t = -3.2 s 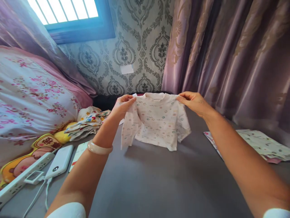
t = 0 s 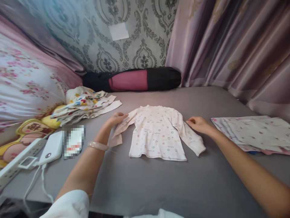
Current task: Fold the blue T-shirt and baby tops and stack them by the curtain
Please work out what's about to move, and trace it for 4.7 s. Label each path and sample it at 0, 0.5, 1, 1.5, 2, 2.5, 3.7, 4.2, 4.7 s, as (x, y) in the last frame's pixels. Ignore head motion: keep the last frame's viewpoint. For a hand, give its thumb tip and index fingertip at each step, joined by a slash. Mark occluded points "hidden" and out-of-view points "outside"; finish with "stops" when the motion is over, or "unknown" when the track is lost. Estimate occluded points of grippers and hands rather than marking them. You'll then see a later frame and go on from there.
left hand: (129, 115)/(125, 119) (119, 131)/(118, 131) (113, 114)/(112, 113) (112, 115)/(111, 110) (131, 140)/(127, 145) (131, 144)/(125, 150) (130, 124)/(132, 122) (129, 119)/(131, 119) (153, 129)/(156, 124)
right hand: (187, 122)/(188, 124) (193, 137)/(196, 137) (208, 112)/(204, 110) (209, 117)/(205, 117) (179, 144)/(184, 150) (182, 149)/(187, 154) (181, 123)/(178, 122) (183, 122)/(179, 121) (157, 130)/(158, 122)

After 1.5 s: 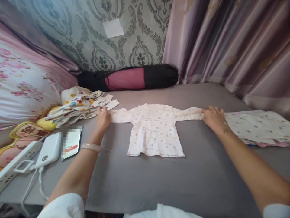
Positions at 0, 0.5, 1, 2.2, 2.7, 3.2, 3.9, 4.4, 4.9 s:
left hand: (110, 115)/(109, 109) (130, 139)/(126, 144) (129, 143)/(124, 149) (128, 123)/(130, 121) (127, 118)/(129, 118) (151, 127)/(154, 122) (141, 131)/(135, 124) (163, 135)/(156, 125) (164, 135)/(153, 123)
right hand: (206, 113)/(203, 113) (177, 141)/(183, 146) (180, 145)/(185, 150) (179, 120)/(176, 119) (181, 119)/(177, 118) (155, 128)/(156, 120) (168, 139)/(174, 129) unknown

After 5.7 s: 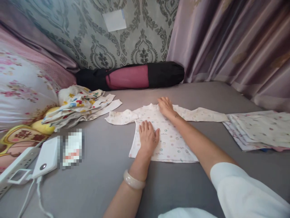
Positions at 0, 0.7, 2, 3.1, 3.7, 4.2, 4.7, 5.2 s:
left hand: (157, 129)/(149, 122) (154, 128)/(148, 121) (150, 142)/(144, 130) unknown
right hand: (160, 104)/(157, 103) (155, 108)/(151, 104) unknown

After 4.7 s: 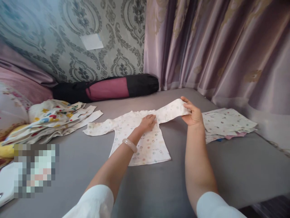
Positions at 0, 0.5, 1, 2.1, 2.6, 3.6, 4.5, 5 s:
left hand: (156, 122)/(156, 116) (162, 123)/(157, 113) (155, 119)/(151, 112) (139, 124)/(137, 125) (129, 117)/(127, 118) (125, 122)/(129, 119) (136, 125)/(133, 119) (132, 124)/(129, 120)
right hand: (183, 104)/(179, 99) (178, 102)/(176, 96) (163, 103)/(162, 99) (157, 109)/(156, 107) (163, 108)/(162, 107) (144, 122)/(146, 116) (145, 117)/(151, 112) (147, 116)/(154, 110)

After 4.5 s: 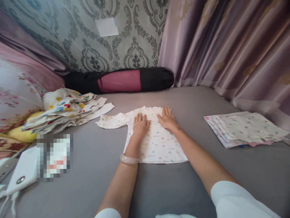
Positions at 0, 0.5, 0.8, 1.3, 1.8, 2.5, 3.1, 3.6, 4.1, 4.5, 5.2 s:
left hand: (149, 121)/(146, 115) (145, 120)/(141, 116) (141, 118)/(141, 114) (131, 114)/(132, 111) (124, 114)/(126, 111) (109, 116)/(110, 114) (102, 122)/(98, 122) (104, 122)/(103, 123) (101, 113)/(102, 112) (100, 105)/(100, 98) (139, 103)/(140, 101)
right hand: (158, 114)/(164, 109) (161, 113)/(167, 108) (153, 111)/(159, 106) (151, 112)/(156, 106) (138, 113)/(141, 108) (131, 116)/(135, 110) (131, 117)/(134, 110) (129, 118)/(131, 112) (132, 118)/(132, 111) (126, 119)/(132, 111) (155, 110)/(148, 112)

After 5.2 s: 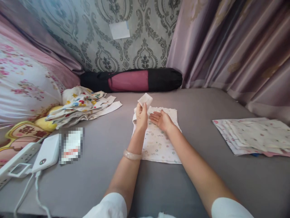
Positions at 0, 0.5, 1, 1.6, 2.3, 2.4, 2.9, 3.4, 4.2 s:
left hand: (145, 103)/(146, 100) (147, 112)/(149, 108) (141, 121)/(141, 113) (150, 116)/(151, 111) (151, 118)/(151, 113) (151, 117)/(149, 112) (151, 117)/(148, 112) (149, 116)/(145, 112) (149, 121)/(144, 114)
right hand: (161, 110)/(153, 112) (162, 112)/(159, 109) (168, 113)/(169, 108) (163, 114)/(161, 107) (155, 119)/(154, 113) (156, 118)/(156, 112) (158, 118)/(159, 111) (161, 117)/(164, 111) (165, 121)/(168, 114)

